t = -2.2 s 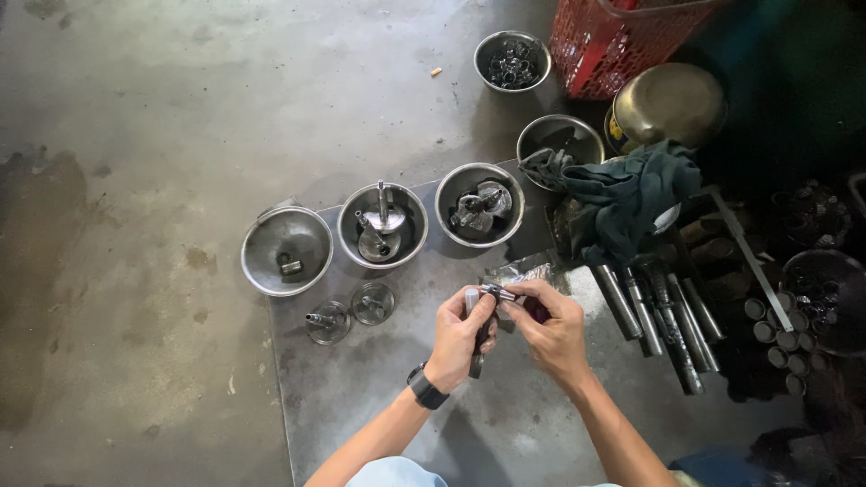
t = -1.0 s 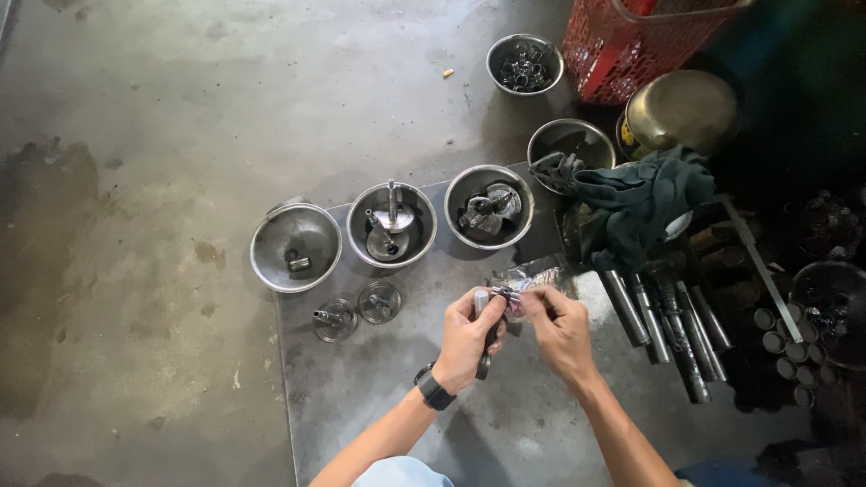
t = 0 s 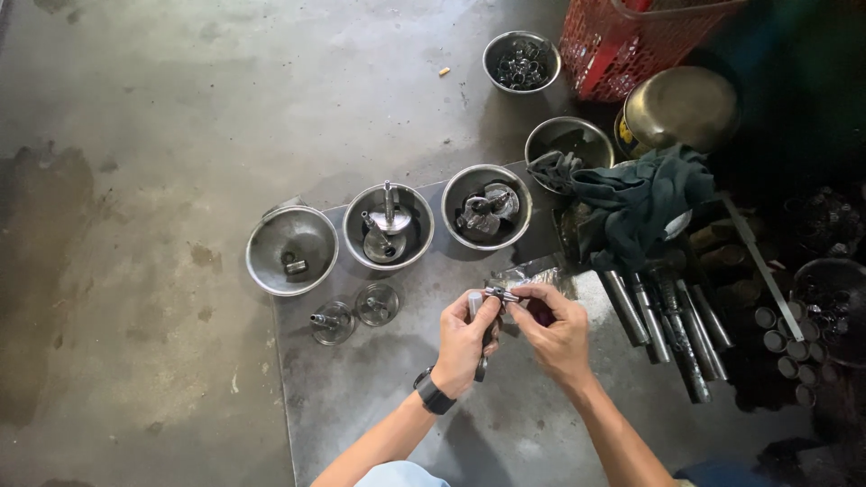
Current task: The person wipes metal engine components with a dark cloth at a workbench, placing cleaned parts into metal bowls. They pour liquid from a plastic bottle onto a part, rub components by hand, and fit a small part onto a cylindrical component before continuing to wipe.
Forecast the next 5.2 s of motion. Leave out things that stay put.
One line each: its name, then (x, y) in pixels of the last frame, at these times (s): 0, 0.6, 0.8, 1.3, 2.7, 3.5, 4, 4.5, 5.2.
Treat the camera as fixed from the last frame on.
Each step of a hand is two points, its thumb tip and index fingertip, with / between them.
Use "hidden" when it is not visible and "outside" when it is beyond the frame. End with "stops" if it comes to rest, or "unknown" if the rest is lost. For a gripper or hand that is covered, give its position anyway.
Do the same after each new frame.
thick steel crank pin: (475, 303) (478, 307) (475, 306) (474, 306) (473, 304) (475, 305) (474, 303) (459, 297) (305, 253)
left hand: (493, 299)/(499, 305) (495, 305)/(499, 307) (493, 302)/(498, 305) (491, 301)/(498, 307) (492, 300)/(498, 307) (493, 301)/(499, 306) (493, 300)/(499, 303) (478, 291)/(483, 281) (313, 258)/(308, 256)

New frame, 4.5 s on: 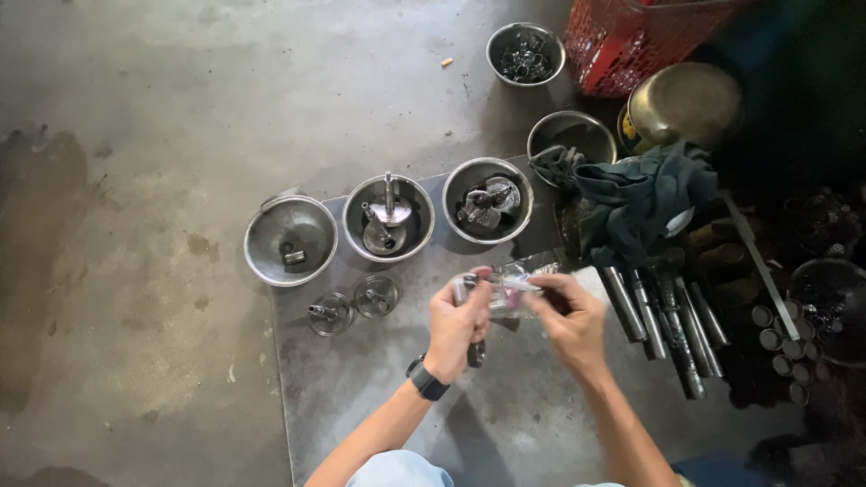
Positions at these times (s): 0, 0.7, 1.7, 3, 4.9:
steel connecting rod: (478, 327) hidden (530, 316) (471, 316) (443, 329)
thin steel piston pin: (521, 285) (505, 293) hidden hidden hidden
thick steel crank pin: (461, 289) (305, 241) (304, 251) stops
clear plastic parts bag: (525, 280) (525, 280) (541, 286) (522, 286) hidden
left hand: (480, 283)/(485, 273) (310, 246)/(305, 244) (522, 306)/(523, 297) (476, 316)/(478, 322) (425, 354)/(424, 339)
right hand: (529, 297)/(530, 282) (509, 302)/(509, 288) (528, 324)/(525, 304) (544, 293)/(548, 286) (797, 206)/(809, 199)

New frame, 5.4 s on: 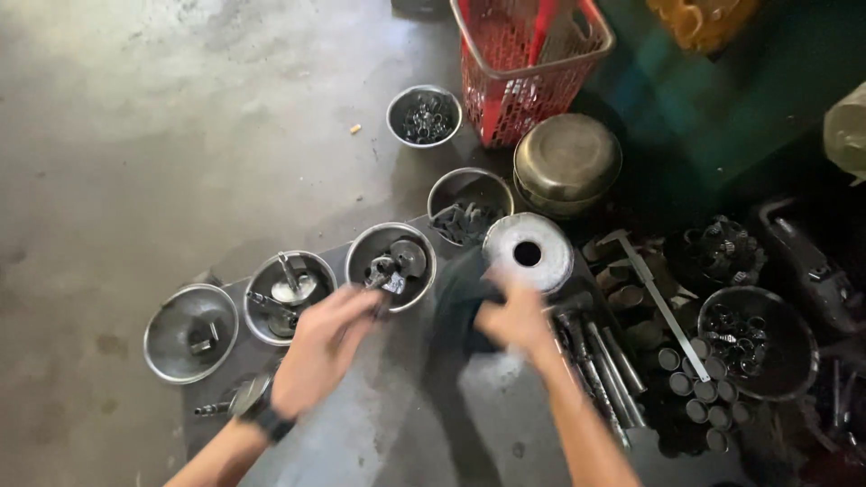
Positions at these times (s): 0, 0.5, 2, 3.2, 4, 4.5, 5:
dark green cloth: (467, 314) (419, 442) (436, 434) (409, 376) (464, 437) (485, 401) (481, 414)
steel connecting rod: (372, 308) (527, 237) (563, 252) stops
left hand: (372, 324)/(384, 297) (535, 283)/(543, 277) (344, 356)/(360, 348) (283, 300)/(298, 282) (452, 421)/(450, 353) (234, 332)/(232, 321) (398, 372)/(409, 358)
right hand: (482, 311)/(484, 286) (437, 463)/(435, 418) (526, 350)/(524, 346) (548, 360)/(531, 374) (481, 379)/(476, 367) (524, 450)/(524, 426) unknown

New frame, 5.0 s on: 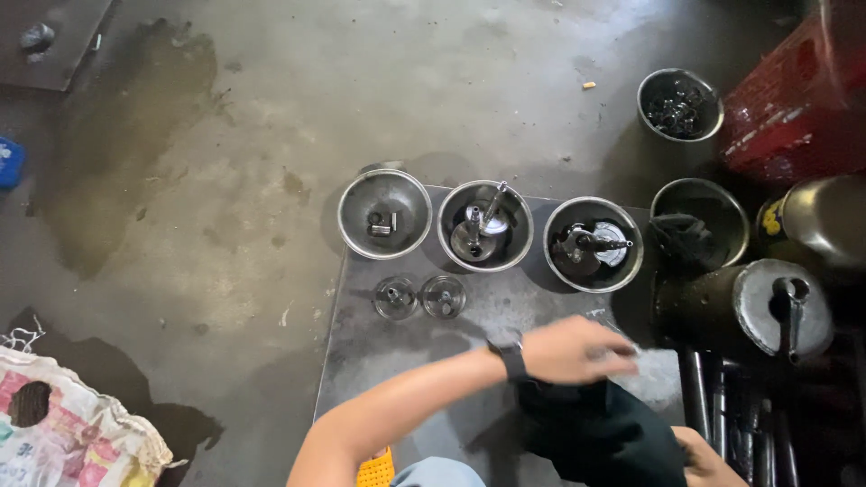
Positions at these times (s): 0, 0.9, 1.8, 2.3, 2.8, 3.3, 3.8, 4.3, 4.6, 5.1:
dark green cloth: (601, 425) (577, 438) (643, 436) (640, 432) (622, 440) (618, 443) (633, 425) (638, 425) (633, 419) (634, 429)
small dark ring bearing: (374, 218) hidden hidden (677, 411) (660, 408) (673, 404) (704, 407) (695, 404) (664, 366) (678, 391)
left hand: (625, 368)/(631, 357) (381, 223)/(376, 219) (647, 428)/(705, 395) (654, 416)/(666, 394) (649, 410)/(657, 392) (671, 402)/(679, 388) (681, 391)/(692, 383) (676, 414)/(684, 385) (648, 356)/(647, 353) (662, 399)/(661, 379)

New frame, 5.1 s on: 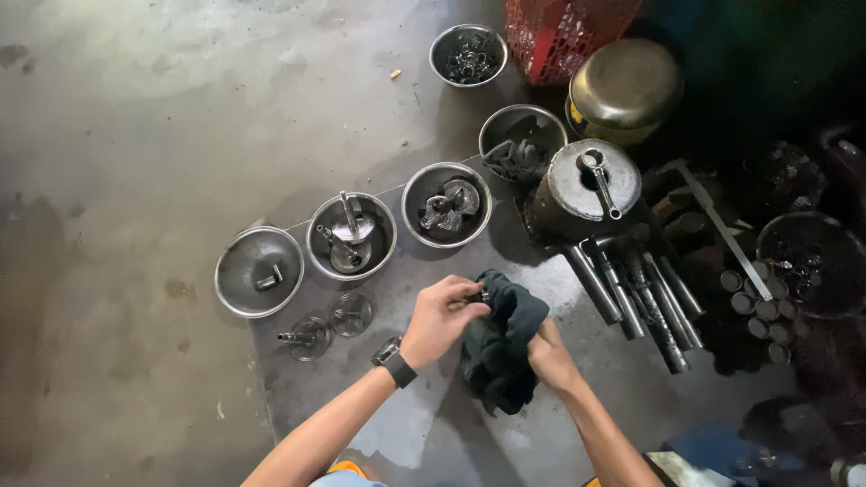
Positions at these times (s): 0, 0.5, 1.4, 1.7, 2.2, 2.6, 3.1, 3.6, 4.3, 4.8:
dark green cloth: (502, 341) (516, 357) (479, 344) (504, 331) (503, 306) (501, 298) (466, 291) (513, 343) (494, 370) (486, 349)
small dark ring bearing: (482, 295) (388, 296) (276, 297) stops
crankshaft half, disc with shaft: (350, 314) (350, 314) (350, 314) (350, 314) (350, 314) (350, 314) (350, 314) (350, 314) (350, 314) (340, 328)
left hand: (484, 307)/(483, 292) (304, 264)/(299, 246) (465, 274)/(482, 255) (490, 323)/(482, 279) (473, 284)/(452, 267) (419, 237)/(416, 252) (349, 215)/(365, 222) (446, 273)/(461, 257) (496, 356)/(498, 348) (425, 387)/(444, 380)
right hand: (518, 321)/(509, 312) (555, 329)/(549, 331) (534, 333)/(533, 320) (544, 302)/(547, 292) (548, 293)/(552, 285) (582, 274)/(586, 269) (576, 314)/(568, 298) (539, 320)/(519, 299) (434, 350)/(432, 338) (338, 333)/(347, 328)

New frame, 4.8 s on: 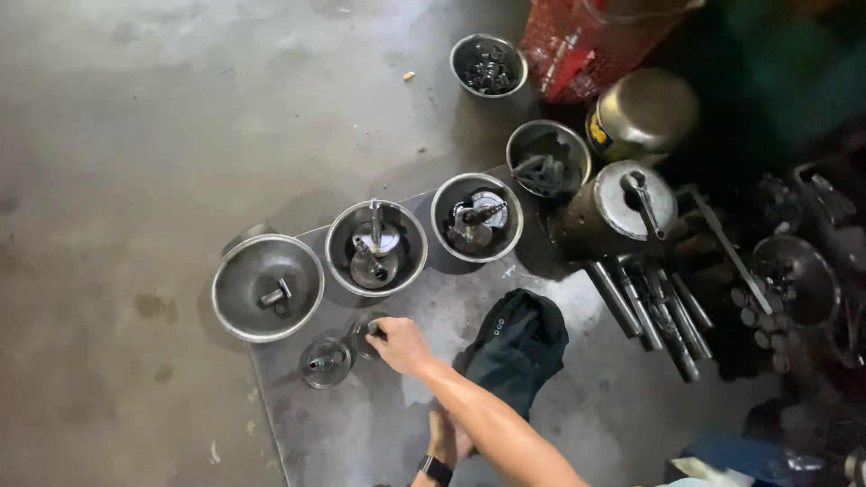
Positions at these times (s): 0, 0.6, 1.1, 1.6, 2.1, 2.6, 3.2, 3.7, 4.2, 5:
dark green cloth: (514, 354) (499, 356) (506, 338) (525, 359) (505, 350) (545, 305) (522, 344) (517, 350) (526, 353) (527, 357)
crankshaft half, disc with shaft: (369, 334) (556, 307) (627, 298) (543, 313) (549, 284) (471, 278) (546, 345) (553, 363) (558, 358) (561, 350)
left hand: (453, 394)/(470, 387) (469, 314)/(491, 309) (469, 329)/(478, 312) (485, 303)/(512, 301) (489, 279)/(521, 273) (438, 275)/(461, 260) (499, 324)/(514, 325) (508, 331)/(513, 335) (516, 336)/(518, 348) (527, 337)/(528, 345)
right hand: (369, 340)/(375, 334) (532, 302)/(549, 306) (605, 283)/(608, 284) (549, 321)/(554, 311) (504, 360)/(498, 332) (651, 292)/(640, 290) (551, 329)/(547, 293) (533, 322)/(528, 298) (533, 316)/(524, 305) (544, 321)/(538, 325)

